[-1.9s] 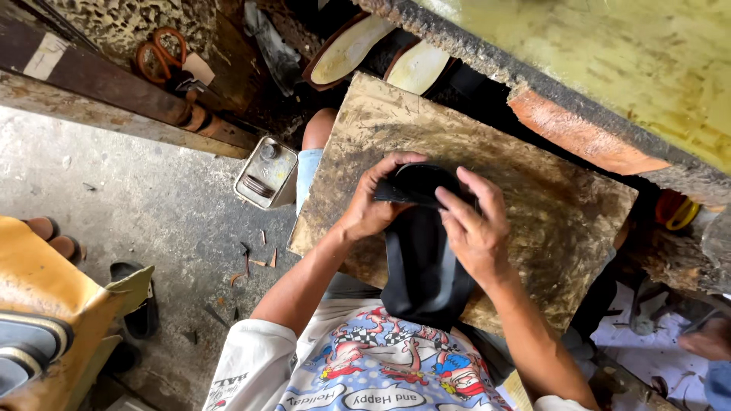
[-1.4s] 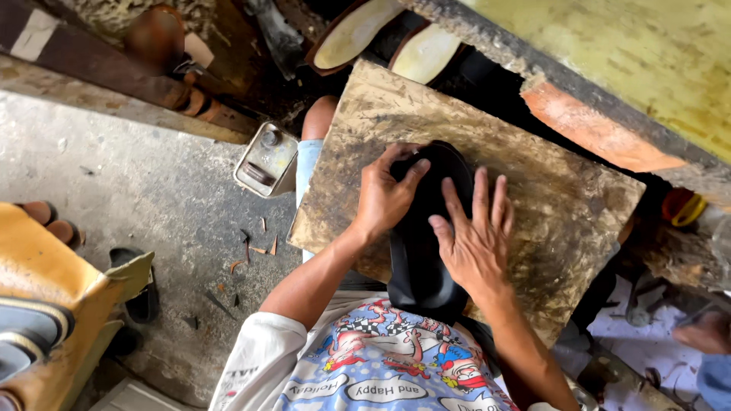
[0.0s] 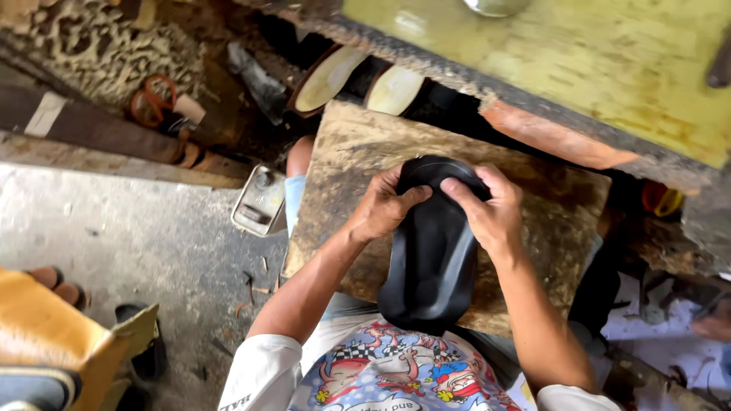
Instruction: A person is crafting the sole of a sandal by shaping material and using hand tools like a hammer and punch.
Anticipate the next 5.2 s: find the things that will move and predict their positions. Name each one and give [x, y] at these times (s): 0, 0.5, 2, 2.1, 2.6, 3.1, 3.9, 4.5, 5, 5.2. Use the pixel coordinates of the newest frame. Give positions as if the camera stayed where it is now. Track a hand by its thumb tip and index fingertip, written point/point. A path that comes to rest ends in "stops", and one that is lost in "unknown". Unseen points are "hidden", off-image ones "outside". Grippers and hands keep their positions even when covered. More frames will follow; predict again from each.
black leather-covered sandal sole: [432, 242] [479, 277] [401, 192] [414, 219] [436, 242] [442, 241] [456, 236] [499, 248] [509, 235] [516, 233]
cobbler's hammer with wooden handle: hidden hidden hidden hidden hidden hidden [612, 294] [615, 327] [618, 303] [565, 283]
left hand: [437, 183]/[443, 170] [481, 268]/[478, 261] [425, 224]/[415, 235] [425, 237]/[420, 250] [424, 290]/[420, 285] [439, 275]/[455, 255] [477, 274]/[497, 265] [499, 286]/[513, 272] [512, 276]/[523, 267] [518, 275]/[528, 266]
right hand: [437, 187]/[461, 156] [558, 273]/[572, 274] [528, 275]/[537, 245] [547, 279]/[565, 254] [609, 186]/[607, 190] [616, 208]/[619, 210] [581, 295]/[578, 298] [591, 334]/[605, 318] [580, 302]/[586, 279] [547, 296]/[574, 291]

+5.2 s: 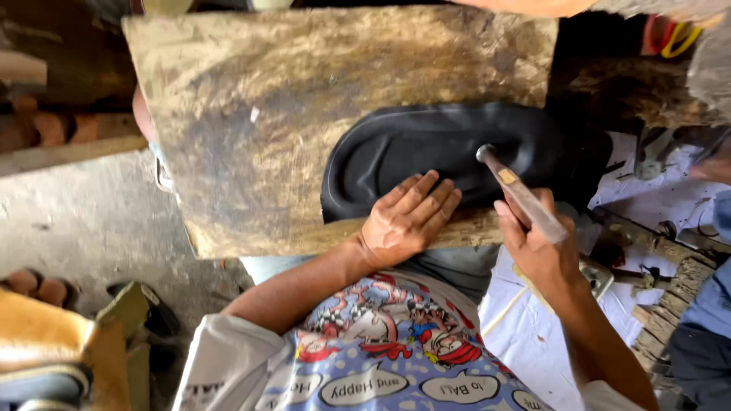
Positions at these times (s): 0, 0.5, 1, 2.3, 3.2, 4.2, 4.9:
black leather-covered sandal sole: [443, 158] [439, 169] [436, 166] [440, 159] [519, 188] [549, 156] [551, 156]
cobbler's hammer with wooden handle: [521, 196] [594, 258] [526, 210] [550, 203] [608, 246] [536, 217] [538, 220]
left hand: [444, 217]/[461, 199] [444, 216]/[453, 204] [441, 211]/[451, 198] [475, 226]/[455, 192] [450, 244]/[442, 263] [465, 209]/[466, 199] [465, 202]/[464, 198]
right hand: [500, 217]/[532, 203] [547, 229]/[562, 221] [503, 220]/[528, 212] [509, 223]/[524, 213] [575, 252]/[565, 242] [545, 244]/[553, 238] [504, 229]/[519, 210]

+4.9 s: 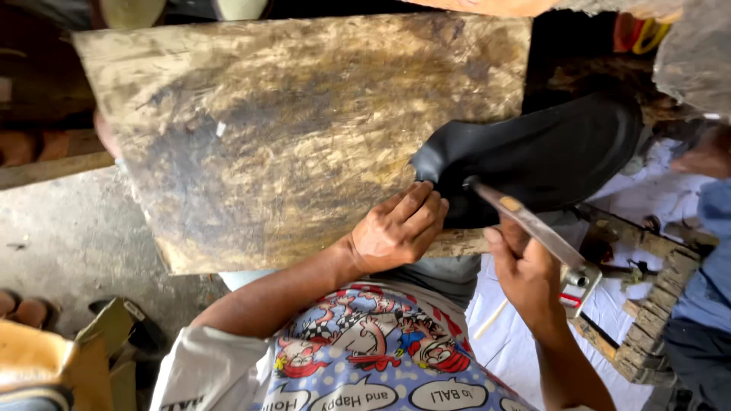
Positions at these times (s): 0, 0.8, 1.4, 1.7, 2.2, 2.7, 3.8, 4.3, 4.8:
black leather-covered sandal sole: [528, 158] [516, 109] [507, 112] [516, 117] [519, 121] [513, 142] [410, 142] [406, 139] [400, 139]
cobbler's hammer with wooden handle: [520, 220] [534, 218] [505, 211] [545, 207] [554, 200] [570, 206] [541, 228] [604, 295] [514, 213]
left hand: [443, 208]/[442, 203] [436, 231]/[447, 215] [435, 234]/[442, 212] [458, 151]/[431, 88] [453, 157]/[447, 108] [420, 185]/[423, 132] [406, 190]/[419, 181] [411, 196]/[418, 182] [407, 188]/[416, 177]
right hand: [487, 230]/[501, 211] [509, 234]/[515, 220] [482, 226]/[506, 216] [514, 226]/[519, 218] [510, 213]/[512, 217] [520, 207]/[560, 190] [514, 247]/[521, 227] [481, 234]/[499, 224] [500, 232]/[514, 231]

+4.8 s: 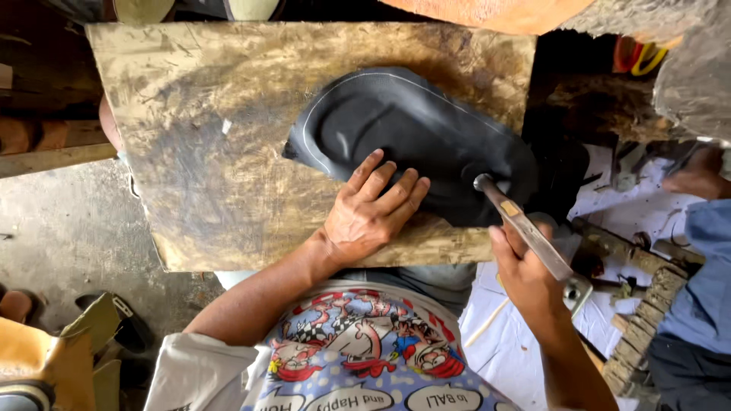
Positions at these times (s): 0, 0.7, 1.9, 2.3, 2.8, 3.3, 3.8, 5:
black leather-covered sandal sole: [413, 143] [416, 126] [468, 151] [498, 149] [504, 143] [509, 135] [488, 149] [388, 212]
cobbler's hammer with wooden handle: [517, 223] [513, 220] [566, 244] [550, 241] [535, 249] [544, 247] [583, 218] [507, 235]
left hand: [417, 192]/[426, 181] [423, 177]/[440, 175] [425, 191]/[438, 181] [450, 249]/[440, 212] [462, 256]/[455, 195] [460, 251]/[467, 212] [451, 207]/[417, 146] [361, 211]/[337, 211]
right hand: [503, 241]/[517, 241] [486, 228]/[519, 237] [521, 251]/[526, 248] [515, 254]/[512, 247] [506, 262]/[511, 247] [494, 252]/[507, 241] [549, 235]/[535, 228] [473, 244]/[477, 222]

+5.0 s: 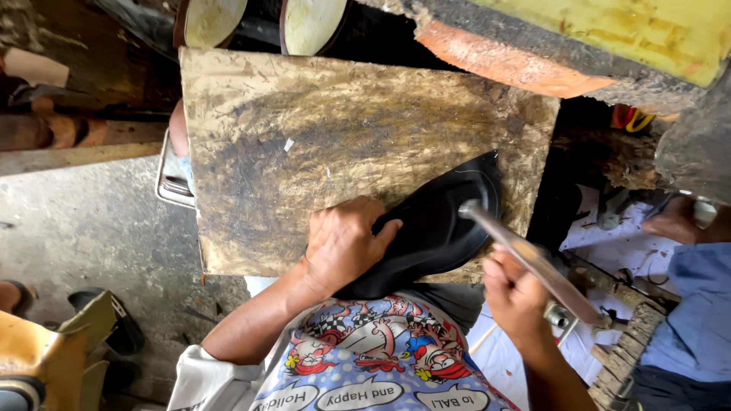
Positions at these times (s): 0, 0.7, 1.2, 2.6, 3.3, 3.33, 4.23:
black leather-covered sandal sole: [420, 231] [419, 230] [420, 232] [422, 231] [440, 218] [441, 218] [437, 210]
cobbler's hammer with wooden handle: [525, 258] [482, 222] [528, 260] [514, 209] [654, 344] [621, 315] [556, 243]
left hand: [396, 227]/[375, 226] [397, 220]/[380, 215] [397, 220]/[379, 215] [395, 226]/[381, 218] [433, 203]/[415, 195] [431, 205]/[414, 192] [382, 215]/[362, 201]
right hand: [495, 264]/[499, 245] [457, 239]/[488, 229] [483, 261]/[506, 235] [497, 229]/[518, 227] [569, 296]/[585, 275] [551, 283]/[565, 267] [495, 264]/[511, 252]

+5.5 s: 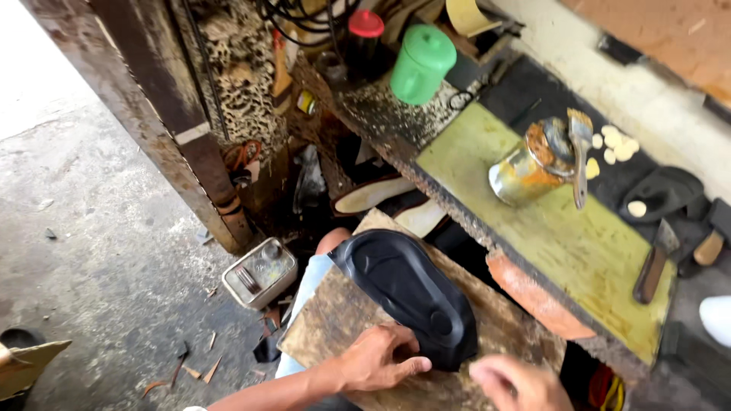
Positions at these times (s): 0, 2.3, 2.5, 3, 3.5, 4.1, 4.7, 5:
black leather-covered sandal sole: [407, 293] [389, 286] [389, 286] [389, 286] [389, 286] [389, 286] [391, 289] [398, 314]
small flat wooden block: hidden hidden hidden hidden hidden [405, 382] outside outside
right hand: [474, 371]/[472, 373] [461, 46]/[469, 50] [453, 49]/[463, 49] [468, 54]/[477, 51] [480, 40]/[485, 35] [427, 403]/[423, 380] outside outside/[495, 408]

